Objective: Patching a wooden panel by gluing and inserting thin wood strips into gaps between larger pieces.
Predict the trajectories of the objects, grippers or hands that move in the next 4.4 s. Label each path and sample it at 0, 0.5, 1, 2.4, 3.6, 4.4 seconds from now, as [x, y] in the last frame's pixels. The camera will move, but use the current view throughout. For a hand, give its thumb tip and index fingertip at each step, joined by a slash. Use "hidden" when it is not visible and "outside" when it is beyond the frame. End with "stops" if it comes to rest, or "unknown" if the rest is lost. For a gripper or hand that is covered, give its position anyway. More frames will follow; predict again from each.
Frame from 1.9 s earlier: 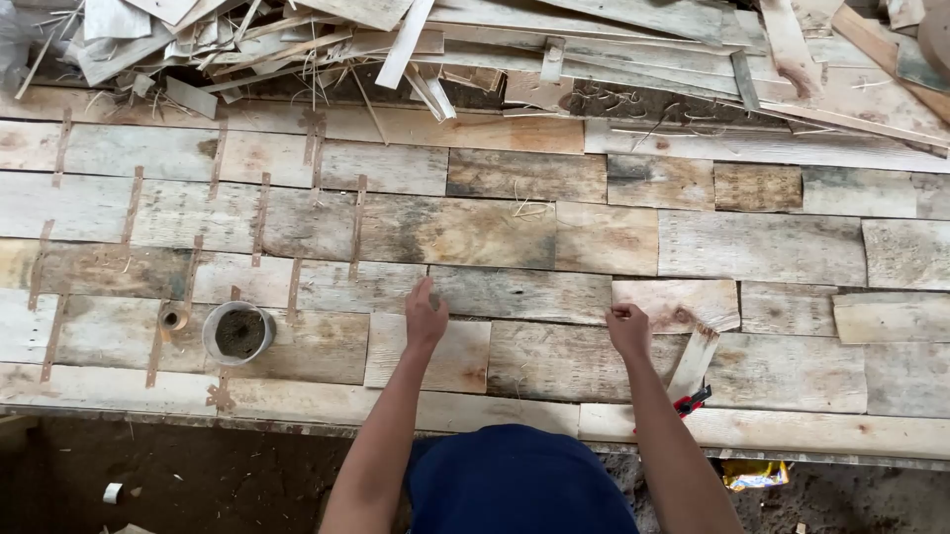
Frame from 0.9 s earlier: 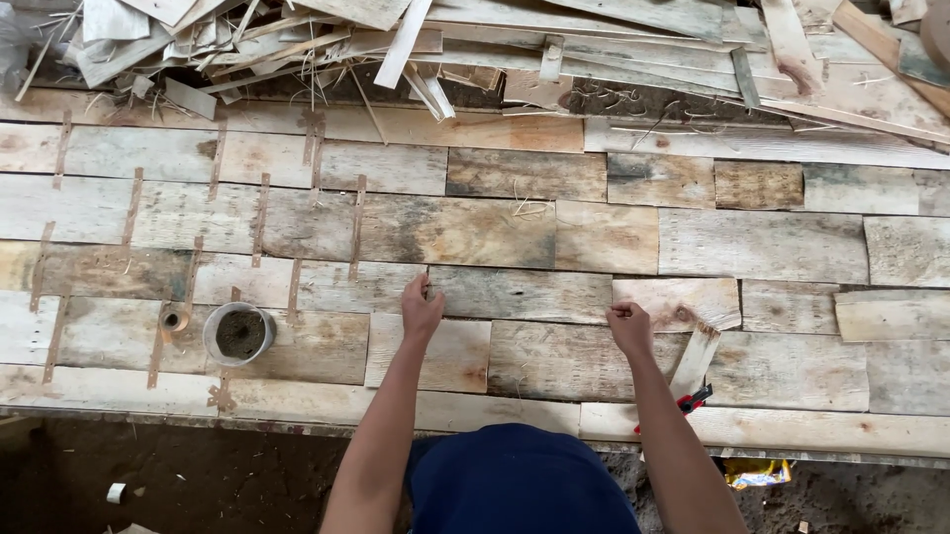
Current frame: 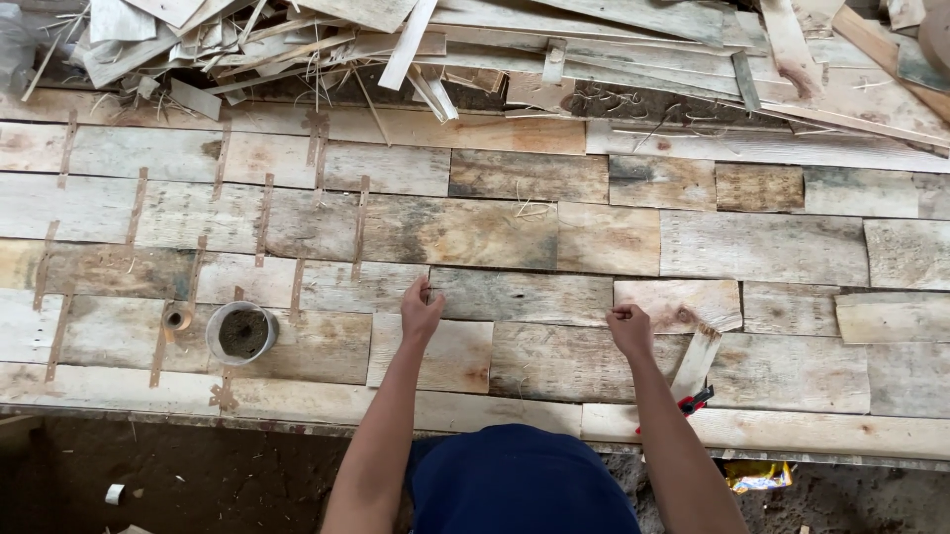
left hand: [443, 298]/[426, 279] [443, 296]/[426, 278] [470, 276]/[479, 257] [532, 290]/[537, 258] stops
right hand: [606, 318]/[611, 311] [606, 316]/[611, 311] [604, 298]/[610, 292] [633, 323]/[642, 329] [698, 306]/[750, 302] [691, 306]/[740, 301]

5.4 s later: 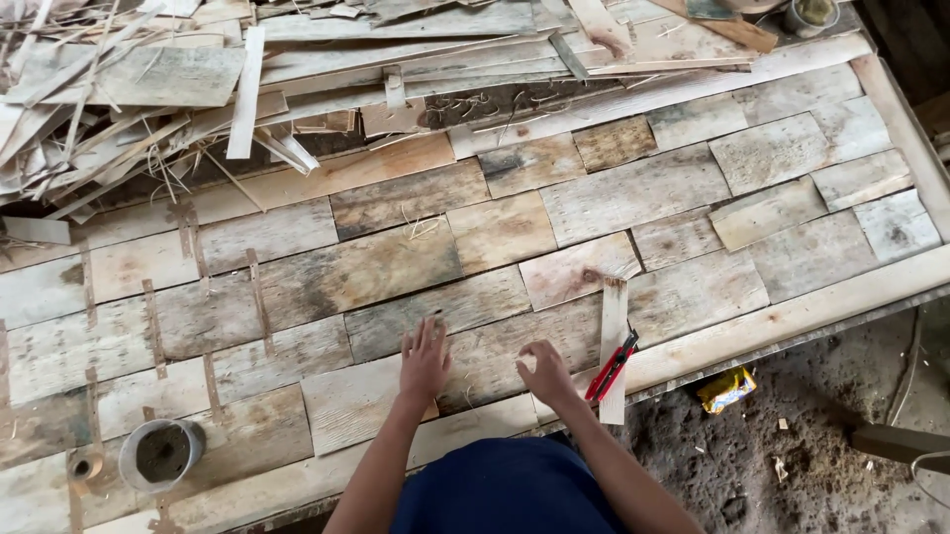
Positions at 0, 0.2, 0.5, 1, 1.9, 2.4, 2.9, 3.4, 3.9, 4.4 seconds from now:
cream veneer piece: [767, 214] [767, 214] [767, 214] [767, 214] [770, 205] [781, 205] stops
left hand: [449, 354]/[445, 326] [447, 372]/[446, 342] [447, 381]/[444, 348] [451, 376]/[449, 359] [655, 279]/[653, 257] [666, 281]/[660, 256] [665, 281]/[659, 259] [664, 277]/[655, 261] [651, 277]/[644, 258] [657, 272]/[646, 247]
right hand: [519, 363]/[519, 356] [501, 387]/[503, 383] [491, 404]/[494, 400] [543, 405]/[543, 411] [717, 246]/[733, 218] [716, 242]/[731, 220] [713, 261]/[712, 249] [709, 271]/[709, 253] [703, 279]/[704, 258] [704, 234]/[710, 218]

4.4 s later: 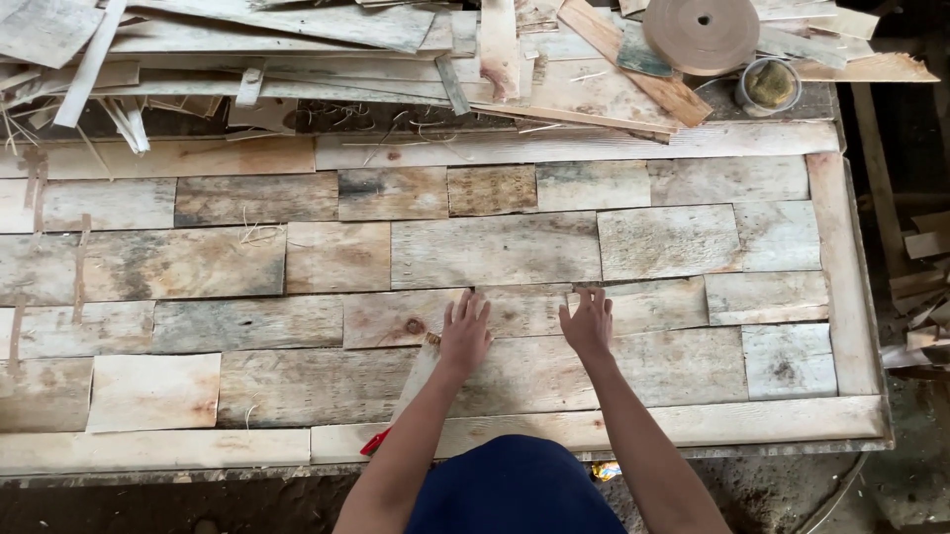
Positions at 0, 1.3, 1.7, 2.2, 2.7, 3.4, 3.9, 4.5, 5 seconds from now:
left hand: [489, 336]/[488, 307] [484, 336]/[482, 306] [487, 339]/[480, 306] [508, 336]/[511, 310] [508, 336]/[510, 310] [508, 336]/[510, 310] [508, 335]/[510, 310] [510, 336]/[512, 309] [546, 336]/[543, 298]
right hand: [560, 309]/[576, 293] [551, 304]/[566, 293] [569, 301]/[577, 286] [569, 323]/[590, 298] [569, 313]/[589, 297] [568, 304]/[584, 287] [572, 302]/[585, 287] [668, 302]/[703, 288] [682, 317]/[706, 302]

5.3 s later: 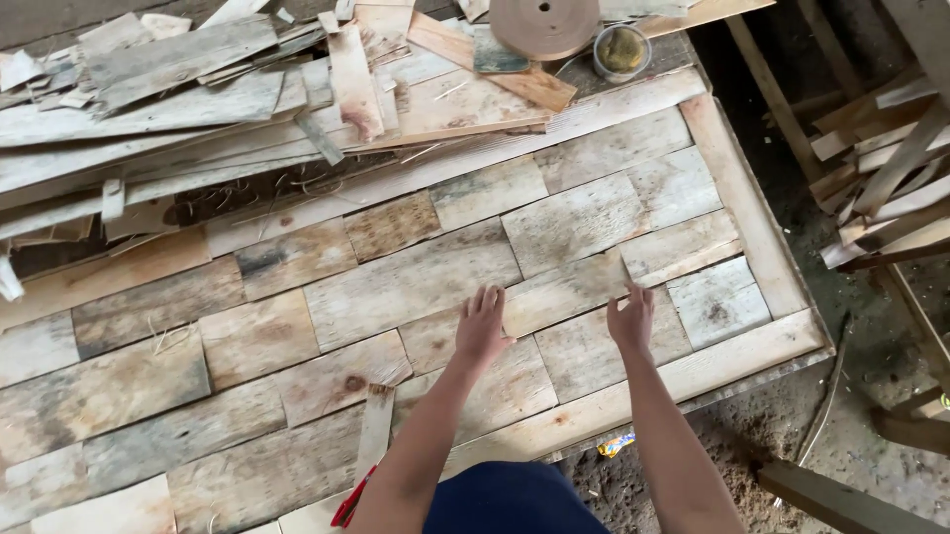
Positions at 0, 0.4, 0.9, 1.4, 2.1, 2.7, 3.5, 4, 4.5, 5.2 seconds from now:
red utility knife: [352, 501] [352, 501] [352, 501] [352, 501] [369, 480] [318, 504] outside outside outside outside
narrow pale wood strip: [374, 435] [374, 435] [374, 435] [374, 435] [374, 435] [382, 460] [318, 455] [176, 454] [162, 459] [156, 479]
left hand: [513, 343]/[501, 292] [509, 336]/[504, 291] [511, 339]/[505, 297] [446, 357]/[444, 330] [372, 493]/[345, 478] [330, 515]/[319, 504] outside outside outside outside
right hand: [610, 302]/[624, 284] [611, 304]/[627, 288] [615, 303]/[629, 289] [571, 312]/[576, 298] [401, 468]/[405, 466] [359, 491]/[391, 502] [308, 492]/[318, 478] [157, 503]/[194, 459] [154, 493]/[187, 457] outside

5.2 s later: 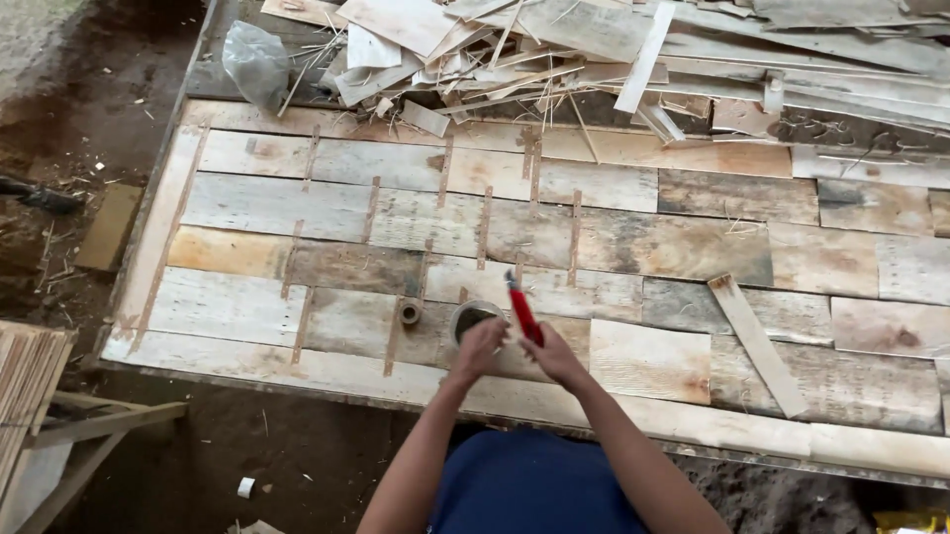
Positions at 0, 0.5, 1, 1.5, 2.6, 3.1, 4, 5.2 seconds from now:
red utility knife: [524, 313] [543, 272] [550, 258] stops
small brown tape roll: [410, 313] [408, 309] [422, 290] [504, 336] [496, 357] [493, 365] [504, 362] [503, 360]
left hand: [501, 319]/[511, 326] [425, 321]/[410, 301] [425, 291]/[424, 278] [494, 336]/[502, 316] [499, 372]/[503, 347] [500, 367]/[500, 378] [503, 362]/[507, 372] [499, 359]/[505, 369]
right hand: [514, 336]/[523, 334] [544, 284]/[548, 282] [563, 282]/[567, 278] [513, 326]/[503, 335] [509, 354]/[517, 350] [517, 352]/[525, 350] [509, 346]/[513, 353] [512, 345]/[517, 351]

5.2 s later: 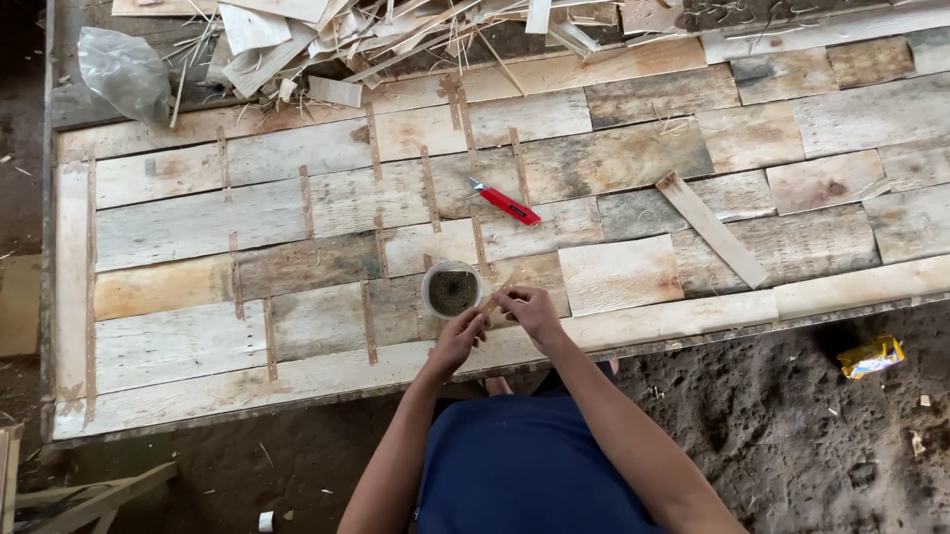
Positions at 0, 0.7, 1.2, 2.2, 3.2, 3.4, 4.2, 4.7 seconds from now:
small brown tape roll: [485, 314] [490, 312] [485, 310] [404, 306] [378, 316] stops
torn strip of brown tape: hidden hidden hidden [534, 277] [434, 276] [426, 281] [414, 279] [414, 278]
left hand: [481, 315]/[490, 323] [485, 313]/[494, 322] [484, 314]/[488, 318] [415, 304]/[408, 301] [431, 319]/[432, 304] [448, 328]/[456, 302] [457, 326]/[456, 287] [460, 327]/[458, 285]
right hand: [490, 297]/[497, 301] [486, 304]/[492, 307] [480, 308]/[485, 307] [518, 287]/[525, 288] [455, 298]/[462, 285] [467, 298]/[469, 284] [471, 294]/[468, 311] [471, 294]/[468, 312]

